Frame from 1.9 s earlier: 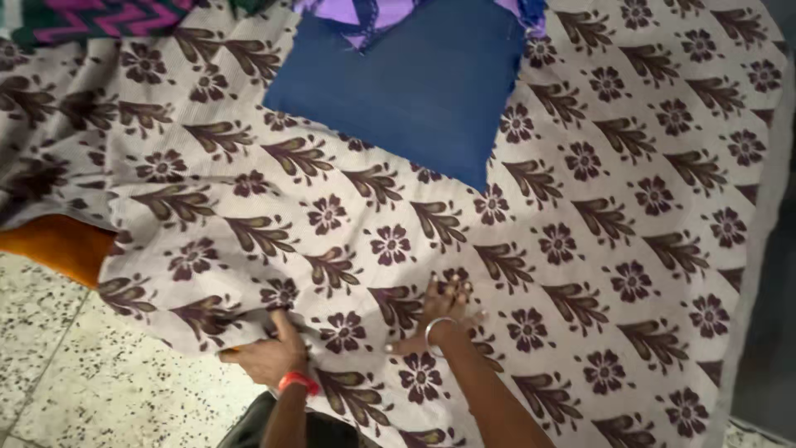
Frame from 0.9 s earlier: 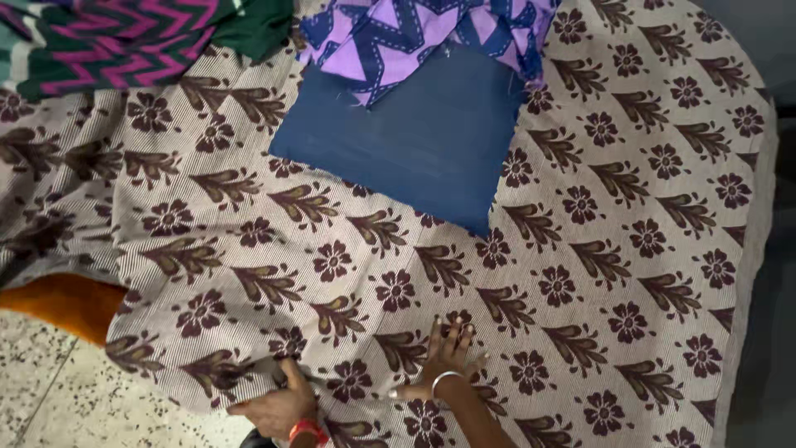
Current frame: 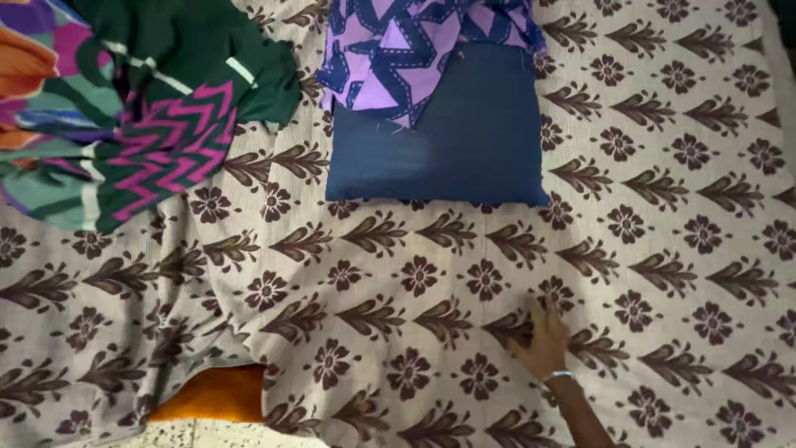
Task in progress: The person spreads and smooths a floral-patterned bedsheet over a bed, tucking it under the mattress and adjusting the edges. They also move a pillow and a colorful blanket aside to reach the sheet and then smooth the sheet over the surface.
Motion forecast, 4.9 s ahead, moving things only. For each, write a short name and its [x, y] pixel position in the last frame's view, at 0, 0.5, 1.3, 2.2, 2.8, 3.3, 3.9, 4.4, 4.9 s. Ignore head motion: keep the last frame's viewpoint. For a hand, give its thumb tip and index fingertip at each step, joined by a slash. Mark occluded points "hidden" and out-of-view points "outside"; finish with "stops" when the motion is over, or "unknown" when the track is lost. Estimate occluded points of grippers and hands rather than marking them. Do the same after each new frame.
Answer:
cream and maroon floral bedsheet: [417, 236] [419, 211] [418, 208] [424, 133] [424, 133] [424, 133] [390, 178] [400, 199] [391, 211]
blue pillow with purple patterned cover: [433, 75] [433, 75] [433, 75] [458, 67] [659, 132] [667, 143] [733, 134] stops
left hand: [368, 392]/[325, 384] [359, 281]/[363, 261] [461, 237]/[433, 193] [459, 262]/[434, 198] [451, 263]/[429, 199] [455, 259]/[428, 194] [433, 266]/[417, 227] [335, 310]/[329, 286] [305, 322]/[306, 299]
right hand: [504, 338]/[533, 293] [408, 282]/[420, 242] [457, 237]/[455, 236] [498, 153]/[514, 139] [724, 223]/[737, 223] [634, 199]/[664, 190] [436, 255]/[456, 224] [388, 299]/[401, 268] [399, 291]/[412, 266]

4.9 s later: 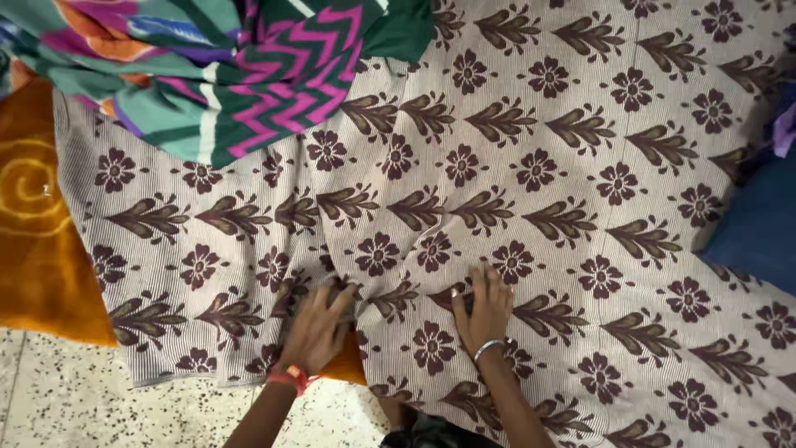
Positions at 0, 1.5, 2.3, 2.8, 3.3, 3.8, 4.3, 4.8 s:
cream and maroon floral bedsheet: [473, 199] [522, 167] [509, 179] [560, 213] [573, 272] [579, 320] [587, 281] [576, 302]
left hand: [345, 318]/[349, 290] [408, 242]/[382, 210] [416, 213]/[389, 207] [368, 257]/[359, 242] [439, 334]/[448, 309] [428, 309]/[414, 289] [455, 372]/[474, 342] [368, 323]/[364, 333]
right hand: [456, 293]/[477, 265] [463, 248]/[502, 230] [458, 235]/[462, 213] [460, 282]/[479, 244] [465, 354]/[479, 324] [467, 411]/[506, 380] [561, 337]/[556, 335] [545, 342]/[533, 342]

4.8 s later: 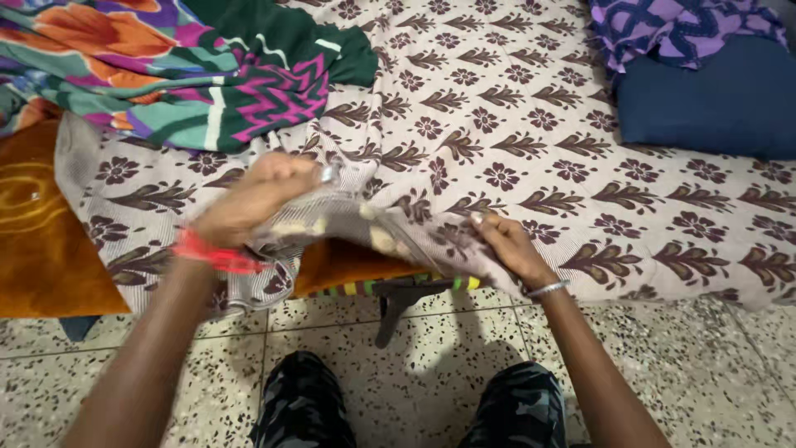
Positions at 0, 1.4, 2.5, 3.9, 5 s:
cream and maroon floral bedsheet: [466, 143] [475, 146] [435, 125] [443, 116] [443, 116]
colorful green, pink and orange blanket: [168, 72] [168, 72] [168, 72] [295, 94] [569, 134]
left hand: [317, 182]/[316, 203] [326, 199]/[305, 187] [299, 141]/[258, 115] [308, 179]/[283, 148] [342, 162]/[314, 133]
right hand: [476, 223]/[473, 239] [416, 224]/[426, 203] [373, 150]/[377, 135] [541, 130]/[564, 85] [613, 148]/[661, 117]

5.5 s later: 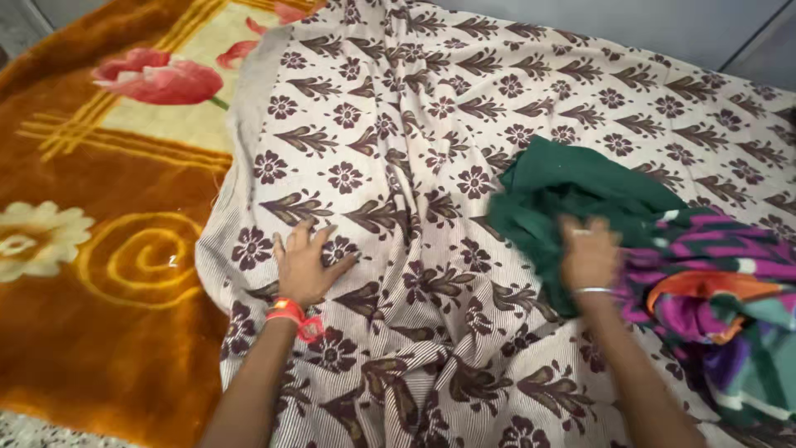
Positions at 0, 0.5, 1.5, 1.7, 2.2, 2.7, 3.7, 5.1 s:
cream and maroon floral bedsheet: [466, 212] [466, 212] [502, 230] [501, 229] [479, 218] [507, 221] [490, 223] [453, 265]
colorful green, pink and orange blanket: [659, 268] [752, 282] [725, 264] stops
left hand: [356, 259]/[330, 227] [359, 252]/[338, 226] [283, 216]/[273, 185] [404, 218]/[399, 192] [405, 209]/[408, 199] [386, 193]/[384, 192] [270, 166]/[301, 166] [188, 231]/[155, 212]
right hand: [577, 242]/[569, 222] [750, 314]/[761, 316] [450, 285]/[459, 250] [449, 286]/[458, 252] [441, 236]/[462, 202] [446, 245]/[464, 213] [441, 252]/[452, 223] [438, 287]/[457, 251]

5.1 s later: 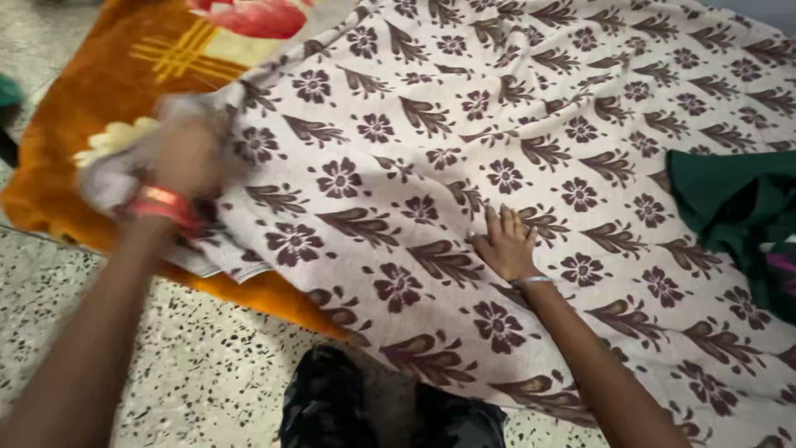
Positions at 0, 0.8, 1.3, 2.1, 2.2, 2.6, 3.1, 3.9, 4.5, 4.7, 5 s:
cream and maroon floral bedsheet: [498, 199] [499, 186] [511, 130] [513, 119] [504, 134] [504, 124] [516, 133] [505, 117] [521, 107] [523, 112] [531, 110]
left hand: [245, 154]/[217, 132] [412, 273]/[395, 267] [483, 161]/[485, 135] [514, 94]/[518, 89] [501, 87]/[501, 89] [482, 56]/[485, 51] [508, 100]/[498, 80] [489, 101]/[473, 73] [495, 129]/[480, 94] [495, 128]/[482, 97] [502, 115]/[487, 81]
right hand: [471, 238]/[491, 207] [446, 264]/[439, 256] [512, 170]/[532, 149] [500, 121]/[519, 105] [498, 108]/[514, 94] [494, 108]/[513, 93] [594, 153]/[602, 139] [558, 128]/[573, 108] [536, 190]/[550, 160] [584, 177]/[609, 155] [595, 185]/[624, 161]

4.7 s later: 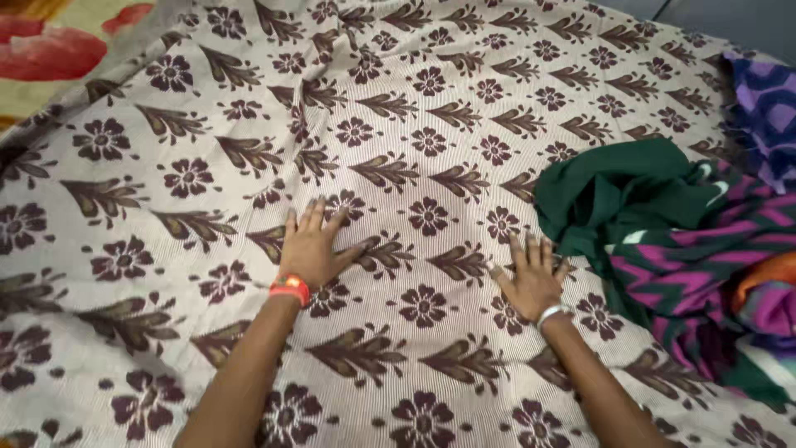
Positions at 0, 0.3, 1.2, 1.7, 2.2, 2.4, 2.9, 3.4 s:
cream and maroon floral bedsheet: [398, 212] [407, 207] [401, 154] [374, 161] [373, 190] [369, 198] [378, 237] [434, 296]
left hand: [365, 248]/[343, 207] [369, 230]/[343, 187] [405, 175]/[395, 138] [357, 165]/[346, 128] [484, 313]/[486, 276] [474, 322]/[477, 280] [520, 362]/[513, 309] outside
right hand: [488, 271]/[511, 234] [504, 274]/[528, 236] [491, 216]/[507, 185] [445, 236]/[456, 205] [537, 321]/[565, 296] [617, 423]/[649, 400] [625, 434]/[655, 416] outside

